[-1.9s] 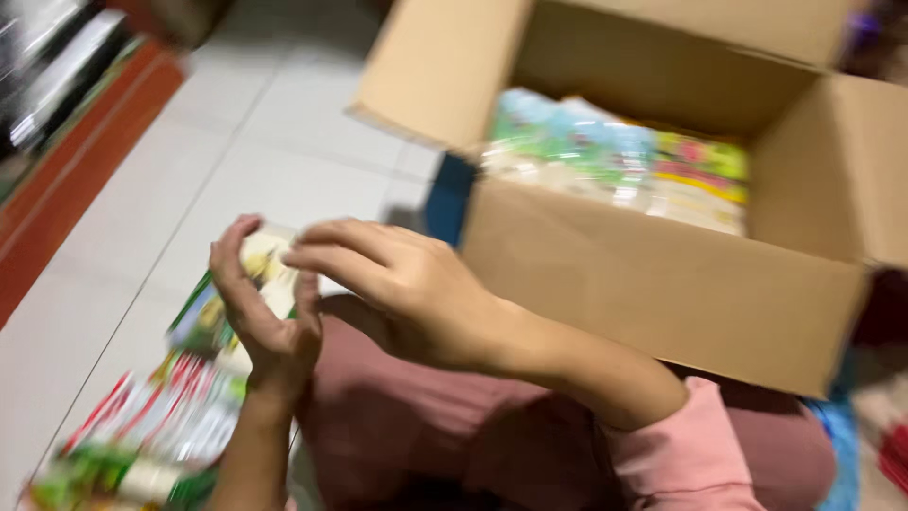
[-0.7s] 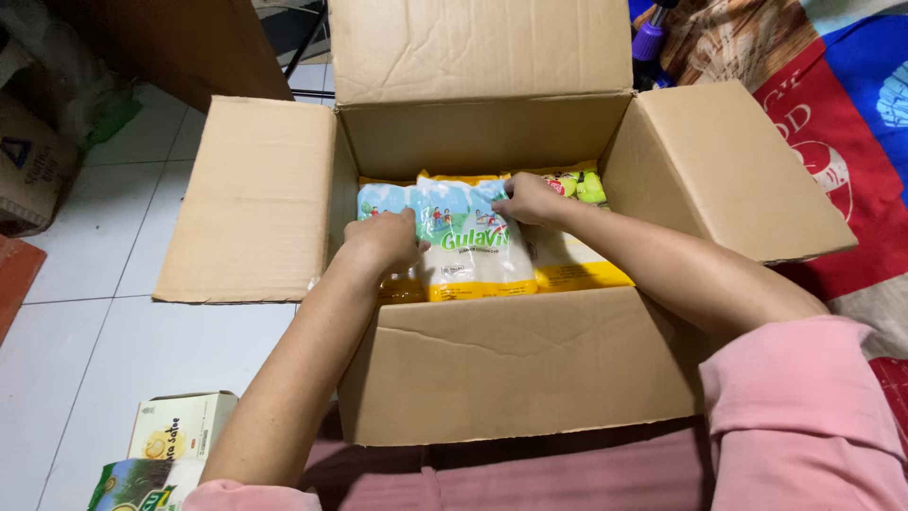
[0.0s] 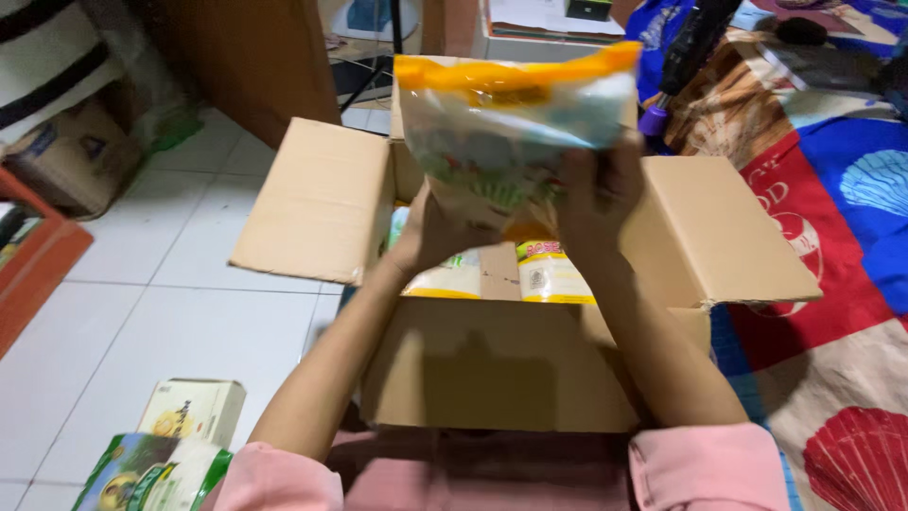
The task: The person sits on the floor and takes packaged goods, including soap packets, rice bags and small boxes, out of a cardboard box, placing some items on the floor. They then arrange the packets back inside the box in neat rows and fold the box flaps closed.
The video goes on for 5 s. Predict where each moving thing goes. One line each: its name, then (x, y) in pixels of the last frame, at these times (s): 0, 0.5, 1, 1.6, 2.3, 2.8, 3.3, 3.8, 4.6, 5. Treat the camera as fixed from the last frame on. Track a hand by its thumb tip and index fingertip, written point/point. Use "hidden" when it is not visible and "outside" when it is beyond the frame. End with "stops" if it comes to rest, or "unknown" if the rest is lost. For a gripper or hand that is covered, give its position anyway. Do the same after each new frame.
blue and yellow GulaVit sugar bag: (511, 142) (196, 351) outside outside outside stops
blue and yellow GulaVit sugar bag: (447, 267) (447, 267) (447, 267) (447, 267) (447, 267) (439, 268) (435, 273) (456, 193) (251, 299) (49, 484)
left hand: (498, 236)/(464, 163) (239, 407)/(184, 350) outside outside (301, 343)/(244, 280) (421, 264)/(411, 245) (417, 265)/(413, 257) (439, 198)/(387, 184) (178, 383)/(166, 336) outside
right hand: (577, 151)/(587, 143) (305, 341)/(316, 276) outside/(37, 506) outside (276, 226)/(268, 192) (483, 256)/(487, 256) (453, 260)/(455, 262) (464, 183)/(460, 160) (255, 284)/(270, 247) (53, 496)/(80, 406)

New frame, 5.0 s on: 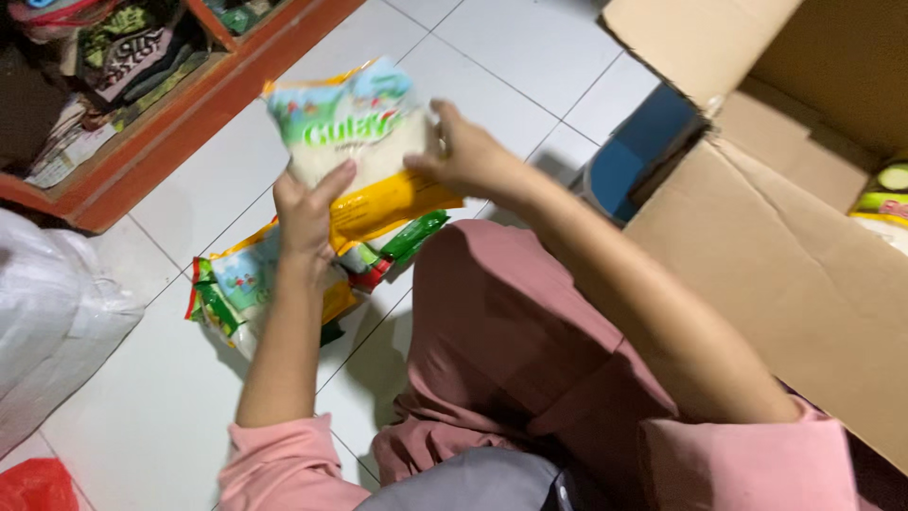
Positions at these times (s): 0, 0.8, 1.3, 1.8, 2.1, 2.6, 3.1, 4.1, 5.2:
blue and yellow GulaVit sugar bag: (362, 153) (338, 222) stops
yellow Rose Brand sugar bag: (885, 207) (885, 207) (885, 207) (894, 260) (888, 261) (854, 245) (846, 243) outside (807, 105)
large open cardboard box: (794, 199) (794, 199) (794, 199) (872, 162) (868, 151) (894, 139) outside outside outside
left hand: (353, 168)/(328, 132) (395, 178)/(332, 119) (842, 250)/outside (823, 239)/(846, 223) (798, 229)/(838, 219) (803, 256)/(835, 216) (826, 269)/(844, 217) outside (889, 261)/(903, 181)
right hand: (399, 158)/(427, 96) (512, 78)/(530, 38) outside outside outside outside outside unknown

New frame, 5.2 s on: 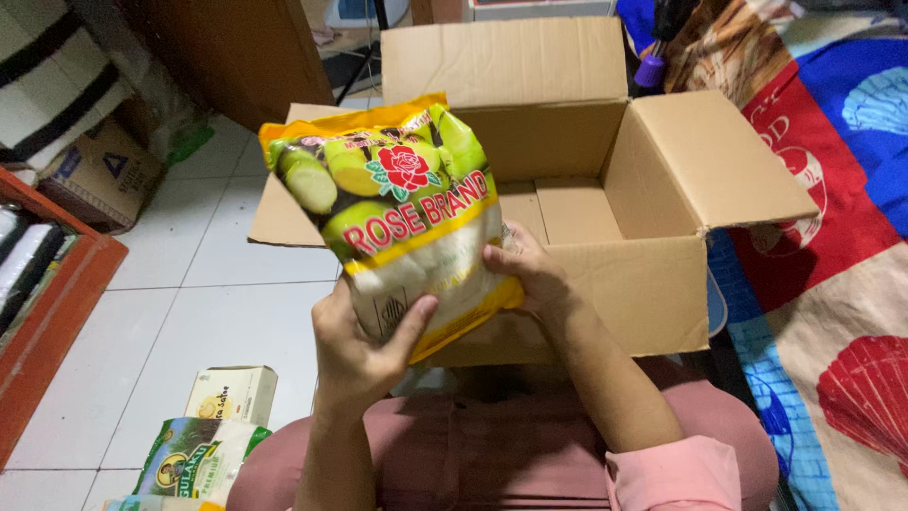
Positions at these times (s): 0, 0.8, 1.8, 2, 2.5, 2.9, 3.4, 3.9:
yellow Rose Brand sugar bag: (397, 227) (399, 218) (478, 179) (449, 200) (435, 228) stops
large open cardboard box: (532, 206) (532, 206) (489, 193) (485, 180) (474, 173) (473, 174) (477, 176) (478, 182)
left hand: (429, 300)/(399, 267) (388, 275)/(366, 241) (461, 299)/(430, 265) (456, 295)/(429, 272) (456, 287)/(431, 263) (456, 287)/(432, 261) (458, 290)/(428, 267) (458, 295)/(427, 270)
right hand: (490, 254)/(468, 222) (462, 264)/(458, 247) (488, 176)/(487, 170) (459, 195)/(457, 191) (447, 220)/(451, 231) (450, 209)/(449, 200) (419, 257)/(395, 225) (423, 253)/(403, 232)

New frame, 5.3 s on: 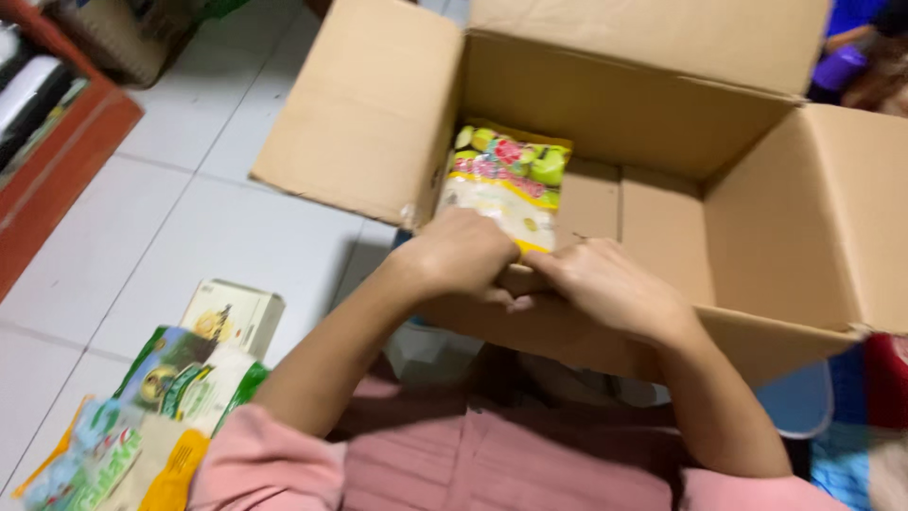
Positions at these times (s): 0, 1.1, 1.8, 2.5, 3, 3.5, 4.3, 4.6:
blue and yellow GulaVit sugar bag: (121, 461) (121, 461) (121, 461) (138, 447) (83, 492) outside (653, 168) (673, 205)
large open cardboard box: (617, 199) (538, 206) (590, 191) stops
left hand: (517, 307)/(492, 276) (557, 308)/(572, 272) (369, 333)/(347, 279) (98, 460)/(79, 485) outside outside (657, 166)/(663, 140) (670, 203)/(658, 164)
right hand: (531, 300)/(524, 263) (558, 311)/(559, 284) (508, 331)/(498, 300) (257, 476)/(239, 450) (247, 494)/(218, 460) outside/(121, 416) (745, 180)/(740, 144) (711, 218)/(719, 195)

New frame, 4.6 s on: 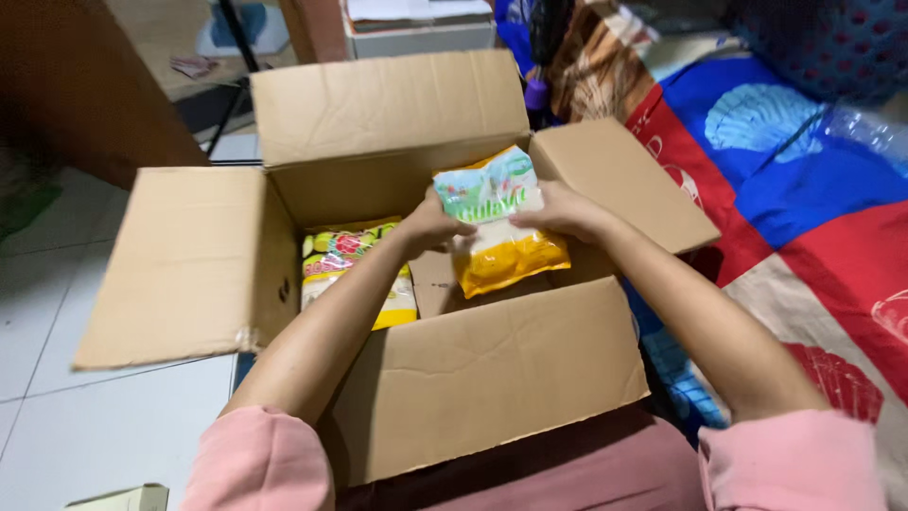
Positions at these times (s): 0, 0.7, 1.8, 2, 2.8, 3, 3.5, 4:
blue and yellow GulaVit sugar bag: (499, 220) (511, 242) hidden hidden (504, 226) stops
green Gulaku sugar bag: hidden hidden outside outside outside outside outside (394, 199)
left hand: (474, 228)/(455, 200) (423, 248)/(415, 232) outside outside outside outside outside (353, 205)/(318, 158)
right hand: (509, 228)/(510, 207) (522, 238)/(514, 221) outside outside outside outside outside/(166, 447) (436, 199)/(440, 184)

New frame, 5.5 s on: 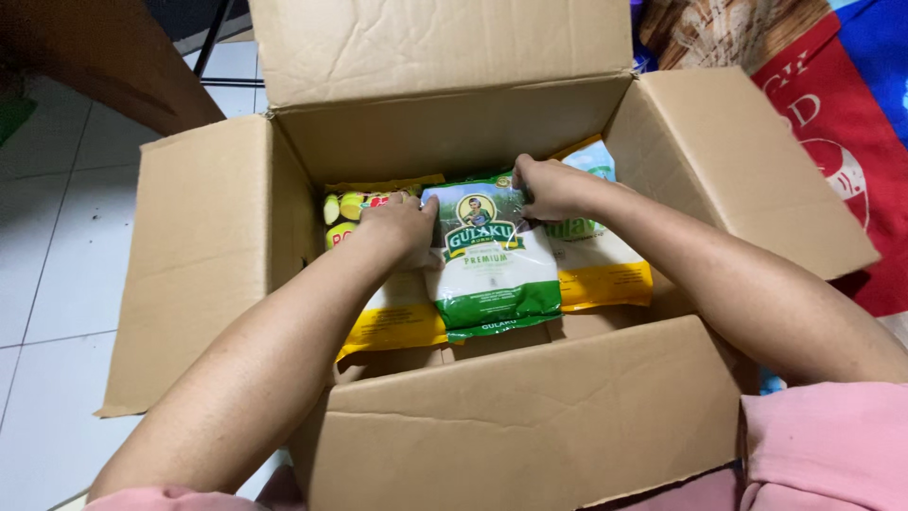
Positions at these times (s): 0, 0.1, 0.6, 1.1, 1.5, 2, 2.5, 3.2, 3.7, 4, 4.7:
blue and yellow GulaVit sugar bag: outside outside outside outside outside outside outside (384, 431) (583, 229) (595, 239) (590, 234)
left hand: (442, 272)/(433, 196) (442, 271)/(432, 196) (417, 221)/(424, 196) outside outside outside outside (300, 333)/(326, 271) (510, 243)/(489, 166) (504, 284)/(509, 213) (531, 346)/(568, 276)
right hand: (523, 216)/(519, 182) (523, 216)/(518, 184) (493, 228)/(476, 192) (444, 422)/(453, 379) outside outside outside (445, 386)/(412, 299) (647, 223)/(667, 170) (548, 221)/(550, 168) (534, 229)/(516, 210)

